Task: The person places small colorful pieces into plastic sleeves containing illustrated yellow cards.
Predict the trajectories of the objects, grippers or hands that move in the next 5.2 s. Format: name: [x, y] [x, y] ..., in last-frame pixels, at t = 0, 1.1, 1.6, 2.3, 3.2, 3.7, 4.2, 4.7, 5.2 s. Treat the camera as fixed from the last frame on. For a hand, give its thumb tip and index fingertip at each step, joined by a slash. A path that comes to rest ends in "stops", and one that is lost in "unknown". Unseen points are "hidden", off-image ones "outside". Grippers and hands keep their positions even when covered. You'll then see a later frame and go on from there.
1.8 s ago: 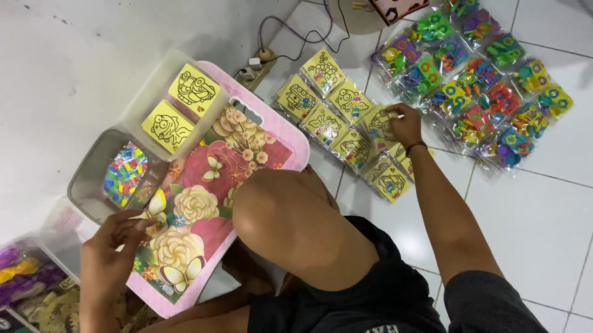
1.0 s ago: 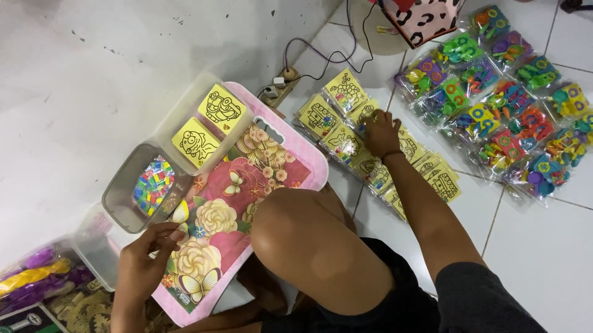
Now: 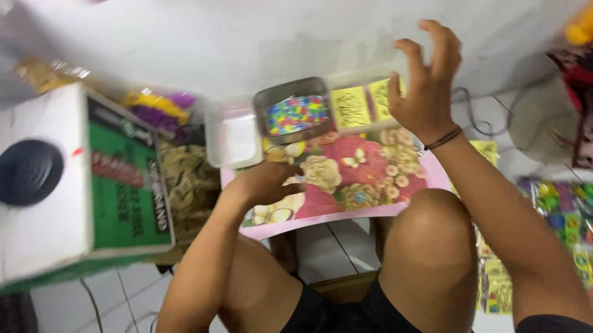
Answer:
clear plastic sleeve: hidden hidden hidden [265, 104] [282, 120] [289, 126] stops
left hand: [299, 189]/[297, 179] [288, 199]/[283, 196] [295, 199]/[285, 195] [254, 157]/[259, 155] [268, 123]/[271, 123] [276, 137]/[279, 132] [282, 146]/[284, 137] [282, 148]/[278, 136] [274, 141]/[282, 128]
right hand: [396, 75]/[395, 45] [242, 134]/[239, 137] [239, 133]/[238, 134] [269, 104]/[273, 102] [292, 110]/[298, 80] [302, 132]/[296, 78] [303, 128]/[301, 80] [300, 122]/[297, 99] [303, 124]/[294, 95]

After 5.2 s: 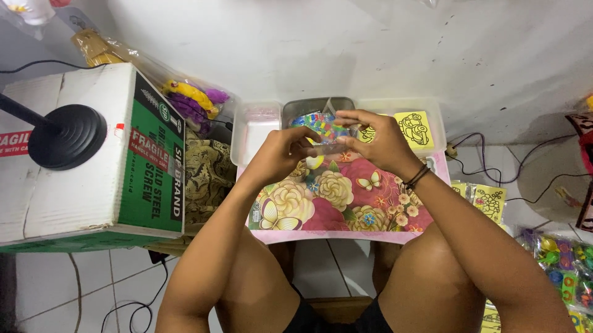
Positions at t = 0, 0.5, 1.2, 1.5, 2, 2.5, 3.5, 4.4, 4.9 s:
clear plastic sleeve: [327, 141] [323, 149] [325, 157] [336, 156] [332, 166] [329, 172] [324, 160] [328, 157] [328, 157]
left hand: [309, 151]/[319, 141] [306, 154]/[310, 138] [324, 170]/[329, 145] [324, 176]/[335, 142] [325, 204]/[343, 147] [327, 210]/[340, 162] [326, 181]/[329, 167] [320, 177]/[321, 166] [321, 178]/[321, 165]
right hand: [340, 141]/[336, 113] [339, 149]/[339, 146] [333, 171]/[323, 152] [327, 184]/[328, 164] [332, 198]/[321, 187] [339, 197]/[314, 189] [335, 169]/[330, 169] [379, 137]/[381, 137] [373, 145]/[386, 129]

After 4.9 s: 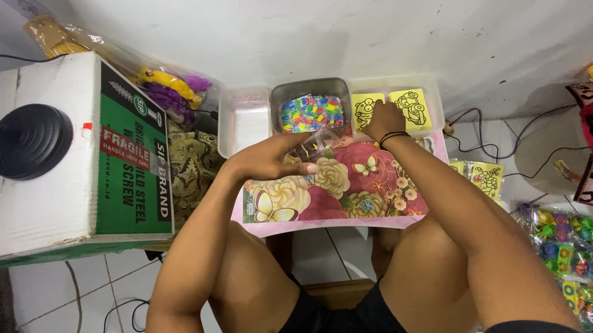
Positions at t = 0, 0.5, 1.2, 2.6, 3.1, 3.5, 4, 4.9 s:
yellow fish card: [367, 112] [367, 107] [358, 79] [322, 143] [323, 159] [328, 162] [321, 133] [304, 167]
clear plastic sleeve: [318, 146] [317, 144] [314, 142] [316, 157] [320, 168] [332, 164] [319, 135] [323, 160]
left hand: [311, 170]/[311, 155] [311, 168]/[309, 153] [305, 157]/[316, 147] [304, 150]/[318, 159] [310, 176]/[324, 160] [296, 132]/[317, 138] [309, 142]/[310, 138] [321, 142]/[319, 138]
right hand: [366, 128]/[379, 110] [375, 120]/[380, 94] [375, 86]/[378, 73] [356, 122]/[355, 112] [353, 140]/[348, 129] [350, 151]/[350, 145] [377, 97]/[357, 78] [341, 139]/[334, 125]

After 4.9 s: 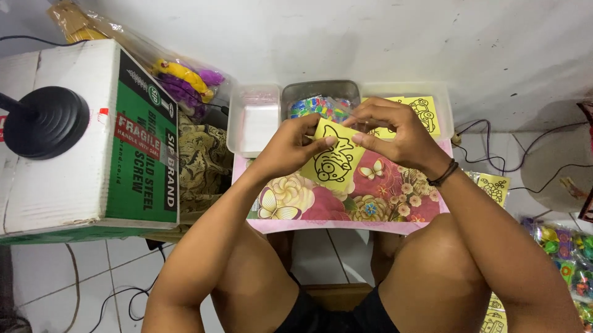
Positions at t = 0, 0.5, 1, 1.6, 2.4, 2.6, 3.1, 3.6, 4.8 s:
yellow fish card: [335, 155] [334, 155] [336, 155] [349, 145] [350, 122] [348, 116] [340, 131] [333, 129] [304, 117]
clear plastic sleeve: [334, 159] [334, 159] [336, 157] [349, 140] [359, 106] [360, 103] [351, 117] [345, 117] [315, 106]
left hand: [333, 141]/[330, 138] [331, 139]/[330, 135] [334, 134]/[335, 126] [326, 142]/[326, 136] [327, 148]/[328, 112] [324, 141]/[324, 103] [325, 137]/[330, 111] [324, 144]/[329, 117] [298, 143]/[300, 101]
right hand: [353, 139]/[347, 125] [351, 139]/[345, 126] [355, 140]/[346, 121] [365, 126]/[359, 107] [376, 99]/[378, 93] [376, 99]/[381, 92] [370, 113]/[373, 104] [371, 109]/[368, 116] [357, 115]/[353, 97]

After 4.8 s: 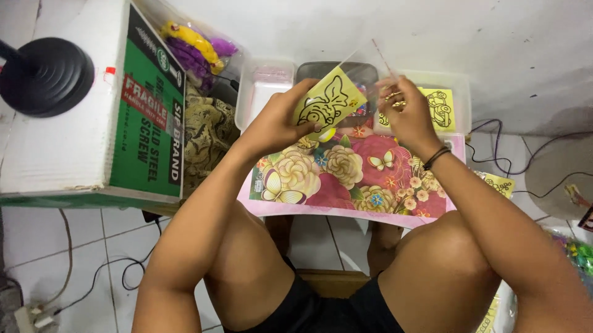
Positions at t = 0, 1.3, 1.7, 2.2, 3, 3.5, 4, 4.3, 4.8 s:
yellow fish card: [328, 102] [331, 106] [329, 105] [331, 104] [338, 129] [338, 132] [337, 133] [340, 136] [339, 139]
clear plastic sleeve: [342, 91] [343, 97] [342, 95] [346, 93] [352, 117] [353, 122] [353, 125] [356, 128] [357, 132]
thin wooden stick: hidden hidden hidden [395, 64] [370, 90] [340, 105] hidden hidden hidden
left hand: [318, 128]/[326, 83] [316, 127]/[325, 83] [316, 126]/[324, 83] [317, 132]/[326, 85] [328, 120]/[329, 128] [325, 121]/[334, 124] [328, 121]/[333, 129] [331, 123]/[336, 130] [334, 127]/[341, 134]
right hand: [381, 105]/[379, 84] [324, 147]/[330, 150] [326, 139]/[335, 140] [420, 61]/[418, 58] [405, 85]/[402, 81] [381, 118]/[381, 110] [376, 125]/[375, 118] [374, 135]/[370, 129] [370, 136]/[368, 133]

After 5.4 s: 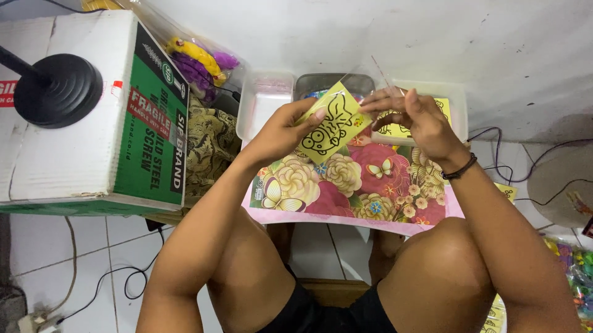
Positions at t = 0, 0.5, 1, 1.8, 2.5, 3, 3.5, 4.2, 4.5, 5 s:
yellow fish card: [333, 123] [334, 123] [333, 130] [316, 109] [317, 110] [316, 113] [317, 116] [319, 120] [321, 121] [321, 129]
clear plastic sleeve: [347, 110] [348, 110] [344, 120] [329, 93] [330, 95] [329, 101] [330, 103] [334, 109] [337, 112] [337, 120]
left hand: [324, 112]/[330, 121] [325, 114]/[332, 122] [329, 121]/[336, 126] [305, 102]/[314, 106] [304, 104]/[313, 112] [308, 108]/[314, 114] [309, 110]/[314, 116] [313, 114]/[318, 118] [315, 118]/[318, 121] [313, 119]/[319, 126]
right hand: [412, 87]/[364, 108] [396, 96]/[360, 106] [370, 127]/[355, 122] [373, 116]/[368, 120] [327, 127]/[321, 119] [322, 126]/[318, 118] [320, 122]/[317, 114] [324, 113]/[324, 105] [330, 108]/[332, 101] [393, 81]/[398, 69]

